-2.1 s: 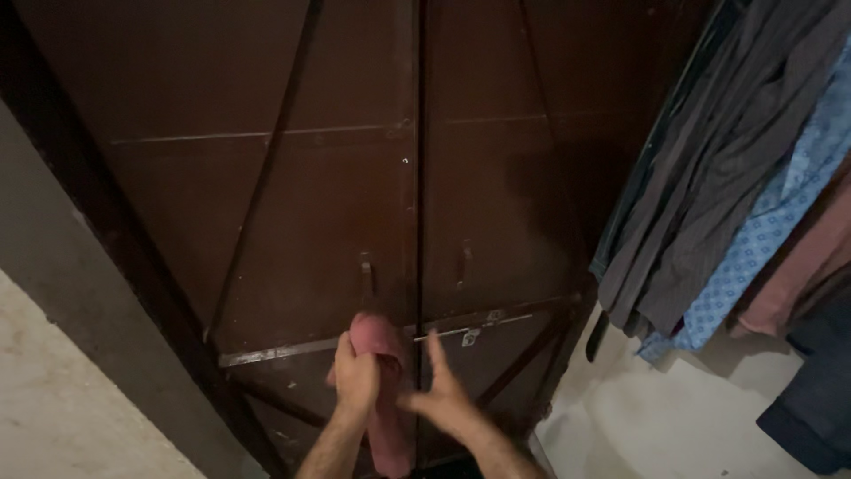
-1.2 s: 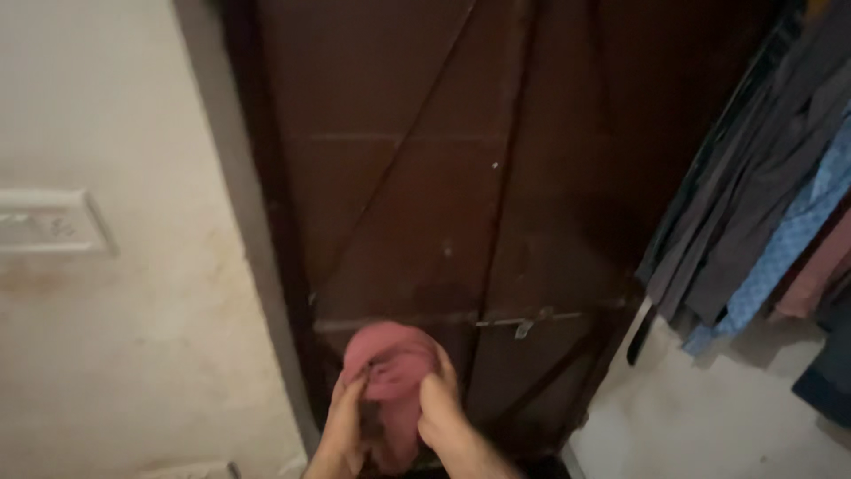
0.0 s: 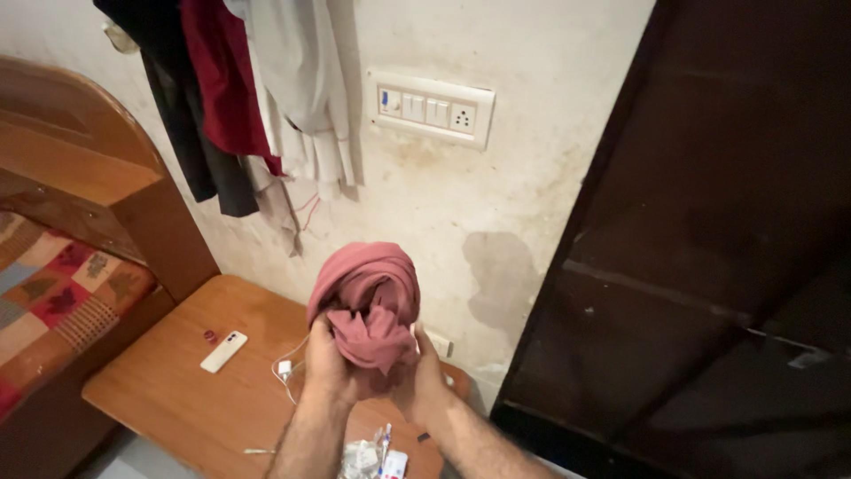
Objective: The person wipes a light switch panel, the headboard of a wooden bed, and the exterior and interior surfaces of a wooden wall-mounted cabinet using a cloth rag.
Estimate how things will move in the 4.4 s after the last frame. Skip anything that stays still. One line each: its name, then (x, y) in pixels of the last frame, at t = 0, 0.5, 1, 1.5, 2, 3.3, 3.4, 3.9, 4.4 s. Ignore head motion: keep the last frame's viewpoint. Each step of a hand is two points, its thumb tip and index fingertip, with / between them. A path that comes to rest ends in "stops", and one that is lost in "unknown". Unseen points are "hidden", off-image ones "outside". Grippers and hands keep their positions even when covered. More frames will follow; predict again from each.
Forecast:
dusty pink cloth rag: (366, 309) (342, 307) (336, 296) (357, 245) (450, 86) (447, 76) (469, 74) (495, 140) (436, 140)
left hand: (332, 305)/(362, 290) (306, 277)/(333, 276) (314, 271)/(316, 251) (333, 235)/(348, 212) (393, 137)/(398, 105) (428, 115)/(419, 80) (454, 114)/(445, 78) (512, 167)/(520, 137) (444, 175)/(451, 147)
right hand: (419, 327)/(378, 332) (383, 310)/(348, 305) (356, 292)/(353, 283) (354, 246)/(364, 230) (446, 114)/(448, 85) (435, 95)/(439, 77) (459, 99)/(466, 78) (485, 160)/(487, 153) (425, 157)/(432, 154)

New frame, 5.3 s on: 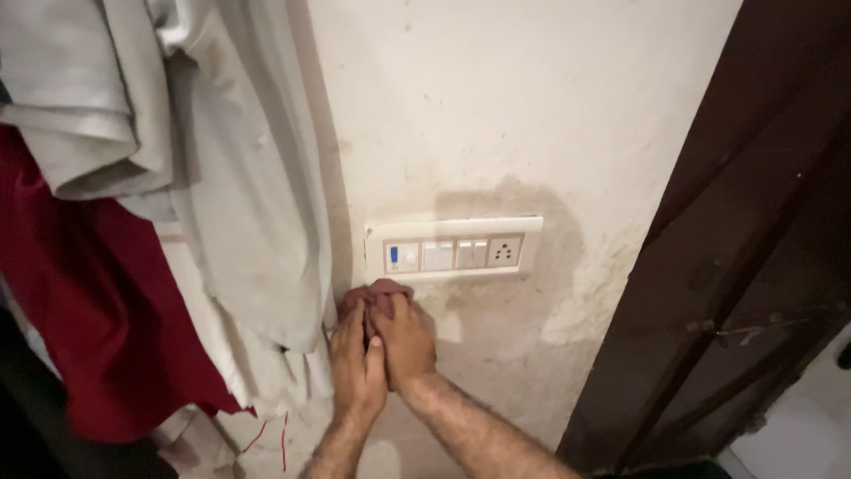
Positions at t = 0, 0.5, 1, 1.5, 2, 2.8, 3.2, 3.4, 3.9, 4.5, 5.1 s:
dusty pink cloth rag: (375, 302) (384, 271) (406, 265) (381, 308) (432, 309) (457, 376) outside outside hidden hidden hidden
left hand: (377, 337)/(358, 300) (376, 300)/(368, 264) (395, 314)/(379, 268) (393, 354)/(369, 319) (447, 358)/(428, 319) (491, 397)/(469, 365) outside outside unknown
right hand: (371, 321)/(372, 301) (380, 287)/(388, 272) (400, 291)/(396, 265) (381, 338)/(377, 311) (435, 338)/(433, 317) (467, 372)/(459, 361) outside outside unknown

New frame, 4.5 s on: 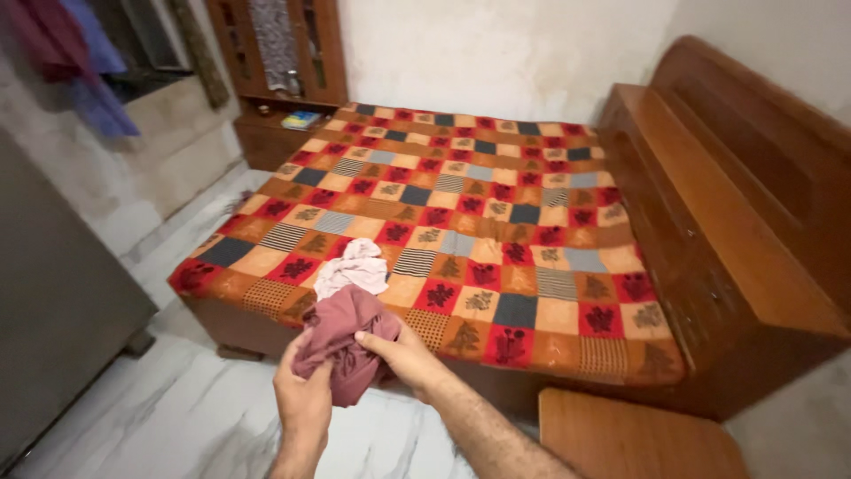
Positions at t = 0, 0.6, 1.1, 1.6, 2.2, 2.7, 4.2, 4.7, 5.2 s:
dusty pink cloth rag: (346, 341) (297, 321) (269, 309) (231, 286) (224, 257) (197, 250) (144, 145) (150, 150) (153, 111)
left hand: (330, 355)/(314, 328) (275, 299)/(281, 291) (247, 276)/(268, 283) (202, 255)/(205, 242) (176, 230)/(184, 227) (165, 213)/(180, 219) (113, 127)/(140, 127) (105, 118)/(131, 119) (145, 127)/(132, 95)
right hand: (363, 335)/(364, 320) (313, 326)/(320, 258) (286, 276)/(266, 264) (240, 271)/(230, 242) (256, 221)/(245, 212) (219, 209)/(207, 202) (156, 180)/(178, 137) (181, 164)/(190, 158) (172, 102)/(172, 105)

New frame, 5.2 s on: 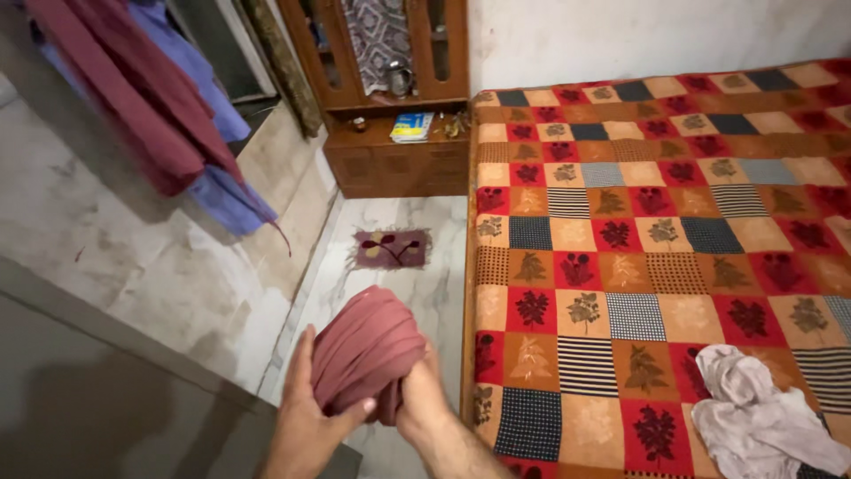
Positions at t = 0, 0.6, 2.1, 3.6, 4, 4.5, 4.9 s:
dusty pink cloth rag: (366, 353) (323, 343) (511, 376) outside outside outside outside
left hand: (369, 402)/(306, 325) (326, 352)/(321, 325) (515, 373)/(492, 348) outside/(848, 317) outside outside outside
right hand: (400, 327)/(384, 317) (328, 352)/(345, 297) (578, 455)/(554, 402) outside outside outside outside

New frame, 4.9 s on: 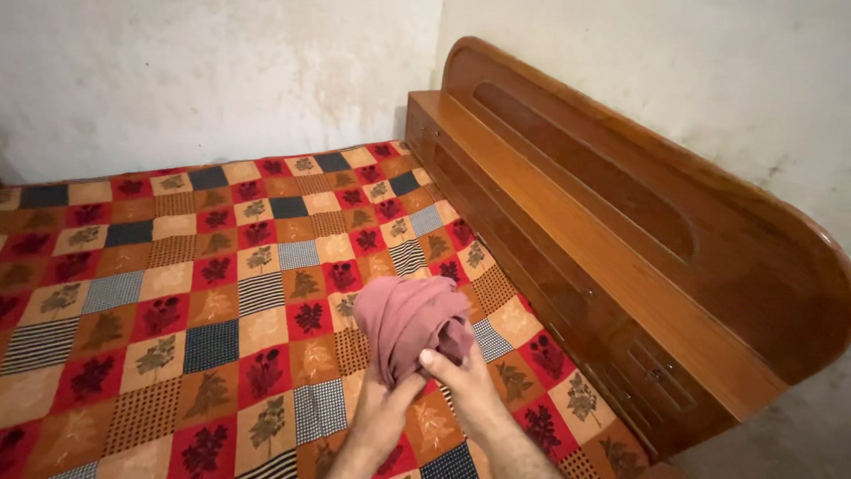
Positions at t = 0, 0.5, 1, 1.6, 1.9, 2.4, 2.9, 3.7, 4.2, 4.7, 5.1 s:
dusty pink cloth rag: (414, 326) (516, 307) (672, 315) (611, 292) (613, 301) (642, 315) (710, 342) (675, 318) (661, 311) (658, 312) (640, 292)
left hand: (419, 371)/(419, 340) (506, 322)/(502, 313) (571, 301)/(562, 289) (574, 312)/(566, 298) (587, 318)/(580, 301) (657, 359)/(647, 329) (709, 356)/(686, 338) (672, 334)/(664, 309) (687, 336)/(679, 315) (668, 336)/(676, 311) (628, 272)/(625, 270)
right hand: (423, 356)/(437, 310) (524, 319)/(528, 297) (660, 319)/(681, 305) (589, 293)/(615, 278) (604, 301)/(613, 288) (636, 319)/(650, 305) (713, 372)/(730, 350) (681, 356)/(692, 335) (671, 355)/(681, 333) (666, 348)/(671, 327) (655, 290)/(648, 273)

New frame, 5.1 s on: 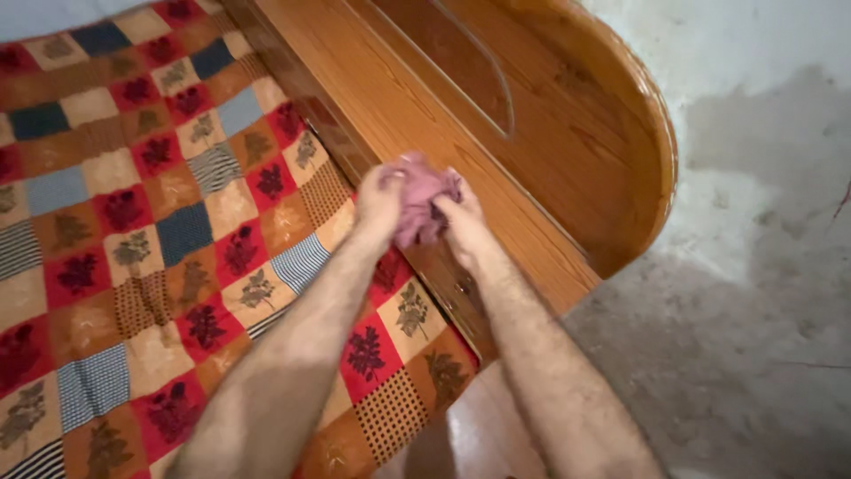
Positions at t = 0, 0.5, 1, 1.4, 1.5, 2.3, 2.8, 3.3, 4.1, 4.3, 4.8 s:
dusty pink cloth rag: (420, 200) (237, 216) (23, 327) outside outside outside hidden hidden hidden hidden hidden
left hand: (396, 177)/(400, 172) (152, 204)/(205, 184) outside outside outside outside unknown
right hand: (436, 194)/(438, 169) (260, 201)/(240, 189) (66, 320)/(54, 269) outside outside outside unknown

